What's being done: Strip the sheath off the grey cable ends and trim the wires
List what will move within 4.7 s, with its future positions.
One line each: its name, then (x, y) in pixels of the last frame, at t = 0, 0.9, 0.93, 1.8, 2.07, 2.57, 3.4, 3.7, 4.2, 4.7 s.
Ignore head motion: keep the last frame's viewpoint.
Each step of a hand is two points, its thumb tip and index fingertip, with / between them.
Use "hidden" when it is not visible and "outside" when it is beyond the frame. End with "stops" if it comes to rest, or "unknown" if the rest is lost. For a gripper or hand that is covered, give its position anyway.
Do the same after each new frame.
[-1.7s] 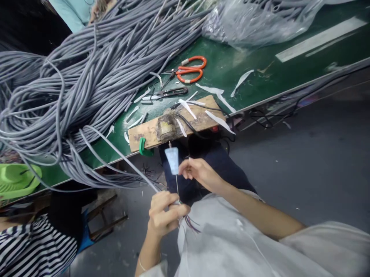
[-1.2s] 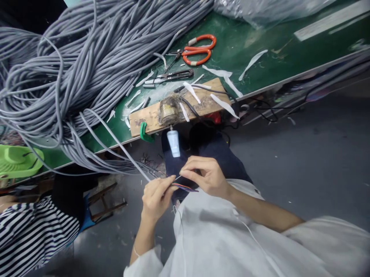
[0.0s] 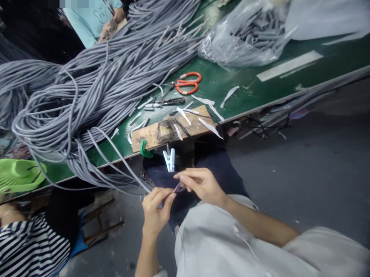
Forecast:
grey cable with exposed coloured wires: (146, 188) (123, 186) (123, 186) (123, 186) (123, 186) (123, 186) (123, 186) (123, 186) hidden hidden
grey cable with white-wrapped end: hidden hidden hidden hidden hidden hidden outside (148, 72) (149, 81) (158, 88)
left hand: (172, 194)/(175, 194) (91, 108)/(86, 105) (91, 108)/(86, 105) (101, 105)/(98, 100) (129, 105)/(125, 104) (126, 102)/(122, 106) outside (149, 79)/(156, 83) (148, 84)/(154, 85) (157, 92)/(161, 87)
right hand: (181, 176)/(175, 182) (210, 162)/(207, 163) (210, 162)/(206, 163) (164, 93)/(164, 99) (162, 99)/(162, 101) (163, 102)/(162, 105) (170, 79)/(171, 85) (168, 86)/(166, 90) (168, 61)/(162, 60) (149, 72)/(164, 80)

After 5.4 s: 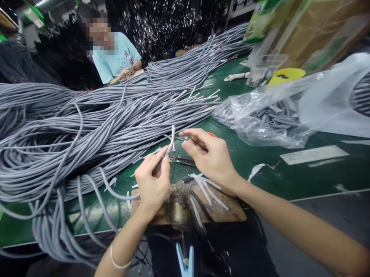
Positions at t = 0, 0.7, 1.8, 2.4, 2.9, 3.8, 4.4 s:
grey cable with white-wrapped end: (166, 153) (169, 154) (167, 157) (170, 158) (157, 154) (171, 157) (167, 152)
thin metal pick: (184, 138) (183, 152) (182, 155) (183, 156) stops
left hand: (168, 157)/(171, 147) (168, 157)/(171, 147) (167, 158)/(169, 155) (168, 159)/(172, 154) (162, 156)/(164, 155) (170, 158)/(172, 154) (166, 153)/(171, 159)
right hand: (179, 141)/(178, 141) (177, 151)/(179, 162) (179, 153)/(178, 159) (177, 154)/(179, 165) (167, 179)/(171, 183) (176, 154)/(179, 165) (177, 150)/(176, 160)

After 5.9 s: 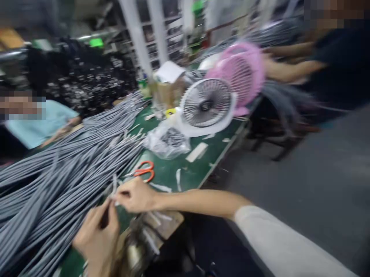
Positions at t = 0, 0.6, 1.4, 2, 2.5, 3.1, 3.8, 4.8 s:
grey cable with white-wrapped end: hidden (106, 215) (95, 209) (84, 213) (90, 210) (98, 208) (94, 206) (98, 208)
thin metal pick: hidden hidden (110, 201) (108, 213) (111, 199) (111, 202) hidden hidden
right hand: (108, 202)/(116, 206) (95, 225)/(103, 231) (100, 205)/(109, 214) (90, 227)/(101, 232) (99, 203)/(107, 210) (97, 207)/(104, 215) (102, 204)/(109, 207) (106, 203)/(114, 206)

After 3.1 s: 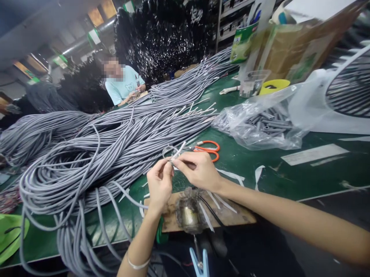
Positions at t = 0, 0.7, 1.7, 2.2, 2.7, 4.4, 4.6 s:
grey cable with white-wrapped end: (172, 161) (166, 158) (170, 162) (174, 164) (164, 164) (171, 146) (169, 152)
left hand: (173, 162)/(175, 162) (168, 159)/(168, 160) (169, 164)/(171, 159) (174, 166)/(176, 164) (168, 167)/(169, 167) (175, 152)/(171, 150) (168, 156)/(170, 160)
right hand: (174, 160)/(175, 169) (179, 160)/(181, 165) (180, 160)/(183, 166) (179, 163)/(182, 172) (163, 188)/(164, 189) (179, 149)/(180, 148) (184, 145)/(184, 143)

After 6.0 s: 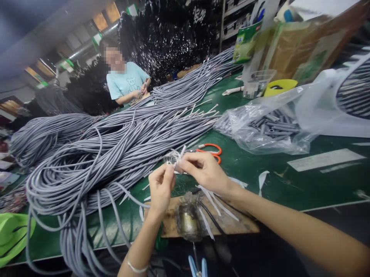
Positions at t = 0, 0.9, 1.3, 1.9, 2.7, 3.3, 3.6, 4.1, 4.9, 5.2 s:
grey cable with white-wrapped end: (175, 166) (173, 160) (177, 159) (171, 158) (174, 168) (177, 170) (175, 170) (178, 166) (169, 160) (169, 160)
thin metal pick: (191, 162) (186, 159) (190, 155) hidden hidden (192, 149) (191, 150) (204, 140) hidden hidden
left hand: (172, 164)/(175, 177) (177, 157)/(176, 158) (178, 156)/(179, 163) (174, 158)/(172, 160) (178, 157)/(176, 170) (182, 162)/(179, 170) (178, 158)/(175, 168) (174, 160)/(176, 159) (164, 164)/(168, 164) (164, 164)/(169, 164)
right hand: (176, 161)/(183, 174) (169, 165)/(173, 163) (178, 158)/(180, 162) (177, 162)/(180, 166) (179, 149)/(180, 158) (179, 151)/(184, 160) (180, 151)/(183, 160) (189, 140)/(189, 148) (185, 153)/(185, 157) (184, 154)/(185, 159)

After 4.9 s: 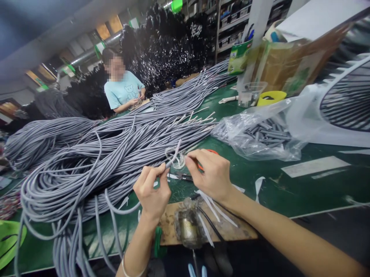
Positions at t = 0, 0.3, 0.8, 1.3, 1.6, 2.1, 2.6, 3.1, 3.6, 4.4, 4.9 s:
grey cable with white-wrapped end: (169, 165) (169, 165) (174, 166) (178, 175) (177, 168) (175, 174) (174, 174) (174, 168) (170, 170) (174, 173) (181, 176)
thin metal pick: hidden hidden hidden hidden (207, 143) (189, 166) (195, 163) (192, 156) (193, 157) (200, 155) (193, 155)
left hand: (164, 169)/(168, 168) (164, 169)/(169, 169) (169, 170)/(172, 171) (187, 172)/(186, 177) (178, 167)/(180, 170) (171, 163)/(171, 172) (166, 159)/(166, 170) (176, 163)/(178, 170) (174, 161)/(174, 168) (176, 170)/(181, 176) (185, 176)/(185, 182)
right hand: (185, 158)/(185, 162) (183, 159)/(184, 164) (182, 160)/(184, 166) (188, 156)/(188, 164) (200, 144)/(205, 153) (173, 178)/(178, 159) (174, 170)/(185, 157) (185, 160)/(192, 152) (187, 160)/(192, 152) (192, 153)/(196, 152) (180, 158)/(182, 166)

